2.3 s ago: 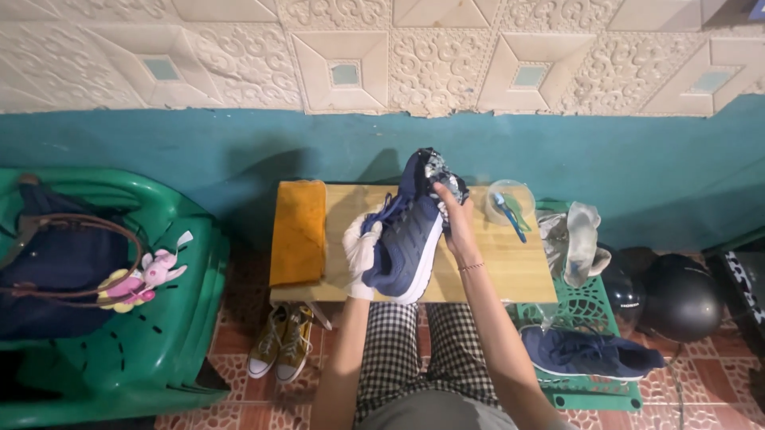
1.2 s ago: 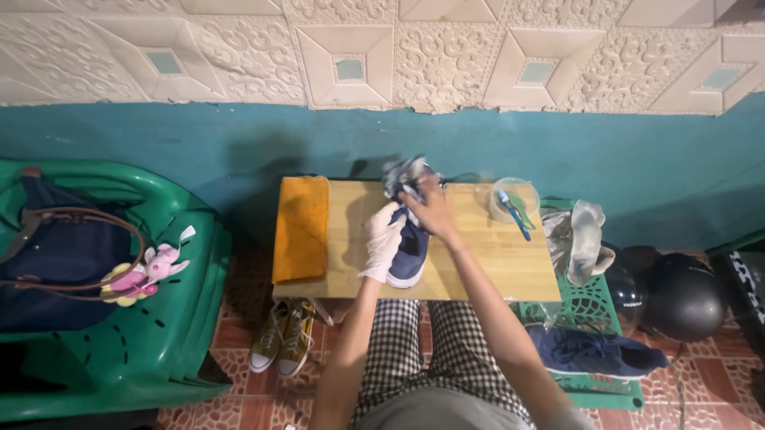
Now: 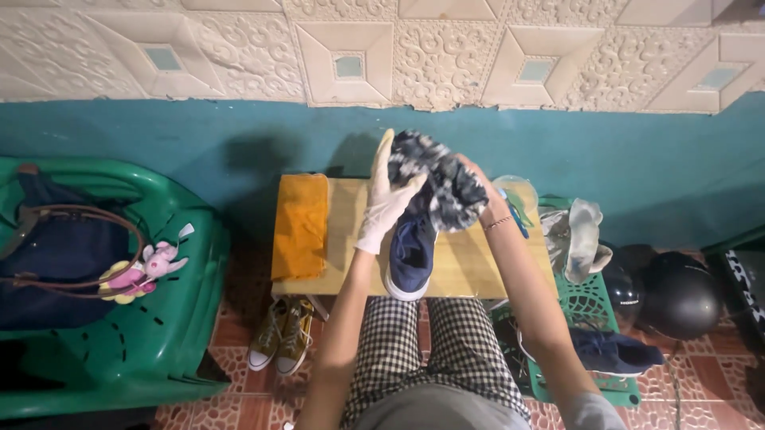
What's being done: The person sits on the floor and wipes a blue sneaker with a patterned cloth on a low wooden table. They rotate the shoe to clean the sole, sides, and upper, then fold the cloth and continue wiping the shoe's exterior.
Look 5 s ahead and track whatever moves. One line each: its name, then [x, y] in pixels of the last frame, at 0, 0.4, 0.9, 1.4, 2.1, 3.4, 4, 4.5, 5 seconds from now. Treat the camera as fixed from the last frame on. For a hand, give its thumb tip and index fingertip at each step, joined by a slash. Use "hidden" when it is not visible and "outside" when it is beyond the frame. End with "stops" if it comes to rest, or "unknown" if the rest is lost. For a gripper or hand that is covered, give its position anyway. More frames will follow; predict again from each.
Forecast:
dark floral patterned cloth: [438, 179] [409, 201] [405, 175] [403, 173] [402, 173] [397, 222] [401, 218] [398, 180] [400, 161]
left hand: [424, 175]/[394, 134] [387, 146]/[367, 142] [344, 125]/[330, 117] [329, 153]/[325, 136] [317, 154]/[316, 141] [321, 210]/[319, 194] [328, 202]/[323, 200] [298, 154]/[295, 149] [296, 128]/[294, 126]
right hand: [443, 145]/[432, 159] [414, 204]/[424, 159] [464, 183]/[436, 178] [480, 155]/[466, 139] [492, 144]/[479, 134] [456, 206]/[468, 209] [474, 197]/[469, 201] [487, 143]/[489, 130] [496, 115]/[499, 96]

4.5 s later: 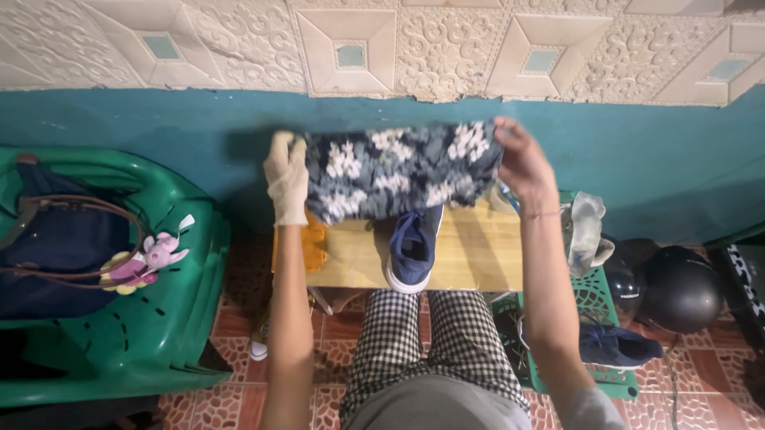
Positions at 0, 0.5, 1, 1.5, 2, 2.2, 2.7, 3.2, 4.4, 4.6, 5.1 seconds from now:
dark floral patterned cloth: [399, 170] [402, 149] [409, 174] [405, 119] [407, 134] [408, 113] [413, 186] [401, 190] [407, 184] [414, 141] [417, 202]
left hand: [299, 142]/[296, 138] [297, 116]/[294, 113] [308, 162]/[307, 157] [305, 96]/[278, 57] [311, 87]/[285, 56] [299, 90]/[273, 55] [317, 177]/[300, 153] [349, 163]/[333, 144] [341, 160]/[343, 157] [332, 109]/[324, 106] [340, 193]/[340, 192]
right hand: [490, 132]/[492, 120] [500, 103]/[503, 85] [504, 139]/[493, 123] [516, 80]/[525, 61] [519, 79]/[526, 66] [528, 76]/[537, 63] [515, 159]/[515, 140] [454, 188]/[449, 173] [493, 161]/[488, 156] [506, 121]/[508, 111] [499, 190]/[494, 183]

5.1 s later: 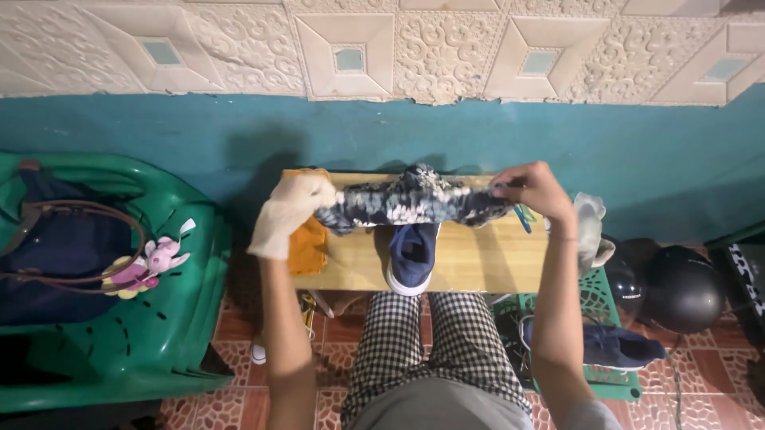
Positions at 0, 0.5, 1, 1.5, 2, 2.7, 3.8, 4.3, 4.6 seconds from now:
dark floral patterned cloth: [412, 202] [405, 185] [416, 176] [413, 170] [413, 185] [409, 179] [415, 202] [412, 204] [422, 184]
left hand: [337, 195]/[337, 194] [377, 212]/[375, 181] [355, 180]/[365, 161] [356, 156]/[358, 139] [351, 183]/[350, 172] [381, 188]/[387, 166] [418, 184]/[403, 169] [426, 187]/[403, 184] [437, 158]/[435, 141]
right hand: [494, 189]/[489, 182] [446, 220]/[446, 190] [484, 188]/[462, 178] [506, 146]/[485, 150] [486, 179]/[477, 179] [450, 197]/[440, 171] [428, 199]/[426, 180] [431, 215]/[430, 178] [437, 191]/[434, 183]

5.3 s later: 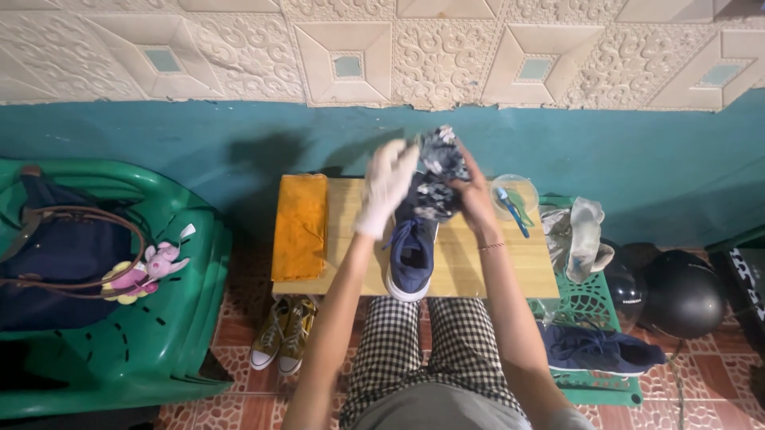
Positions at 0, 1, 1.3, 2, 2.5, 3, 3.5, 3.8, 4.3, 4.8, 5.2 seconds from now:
navy blue sneaker: [412, 241] [410, 215] [398, 213] [386, 216] [385, 220] [407, 224] [396, 204] [377, 195] [414, 207] [403, 222] [403, 214]
dark floral patterned cloth: [439, 174] [460, 193] [415, 164] [405, 242] [467, 190] [418, 162] [410, 230] [439, 235] [468, 214] [440, 214] [441, 204]
left hand: [419, 148]/[405, 140] [419, 243]/[398, 185] [400, 230]/[376, 180] [383, 239]/[363, 194] [400, 241]/[366, 205] [406, 225]/[393, 198] [403, 212]/[383, 198] [399, 228]/[396, 207] [406, 216]/[391, 193] [370, 215]/[377, 207] [368, 212]/[376, 206]
right hand: [444, 183]/[451, 148] [480, 186]/[467, 175] [440, 175]/[423, 157] [428, 258]/[397, 240] [479, 187]/[476, 156] [440, 185]/[415, 162] [424, 244]/[407, 215] [449, 238]/[450, 214] [470, 215]/[481, 187] [389, 198]/[386, 184] [414, 169]/[417, 191]

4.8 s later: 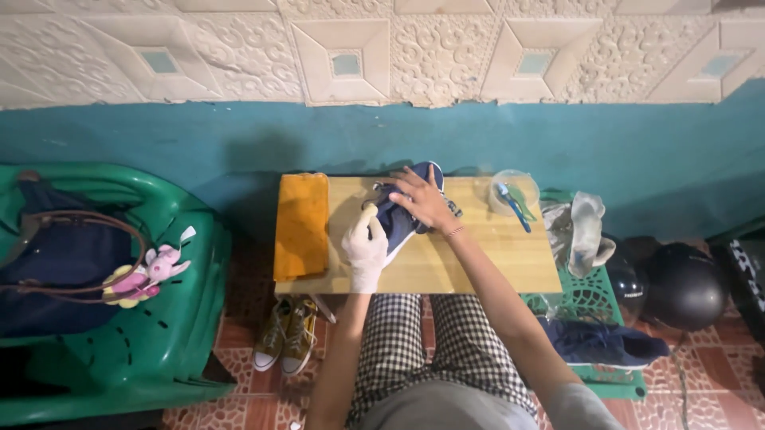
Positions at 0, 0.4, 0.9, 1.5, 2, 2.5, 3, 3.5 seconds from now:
navy blue sneaker: [400, 217] [401, 209] [400, 223] [400, 223] [400, 223] [412, 222] [424, 227] [432, 221]
dark floral patterned cloth: [438, 209] [439, 199] [426, 162] [332, 187] [313, 221] stops
left hand: [368, 211]/[375, 202] [366, 208]/[374, 202] [368, 195]/[373, 171] [327, 195]/[308, 188] [360, 209]/[343, 191] [414, 207]/[397, 219] [371, 202]/[358, 194] [368, 217]/[355, 205]
right hand: [387, 194]/[383, 180] [412, 165]/[414, 186] [434, 135]/[422, 140] [341, 164]/[350, 131] [408, 174]/[405, 155] [399, 259]/[439, 222] [462, 228]/[482, 212] [481, 218]/[502, 193]

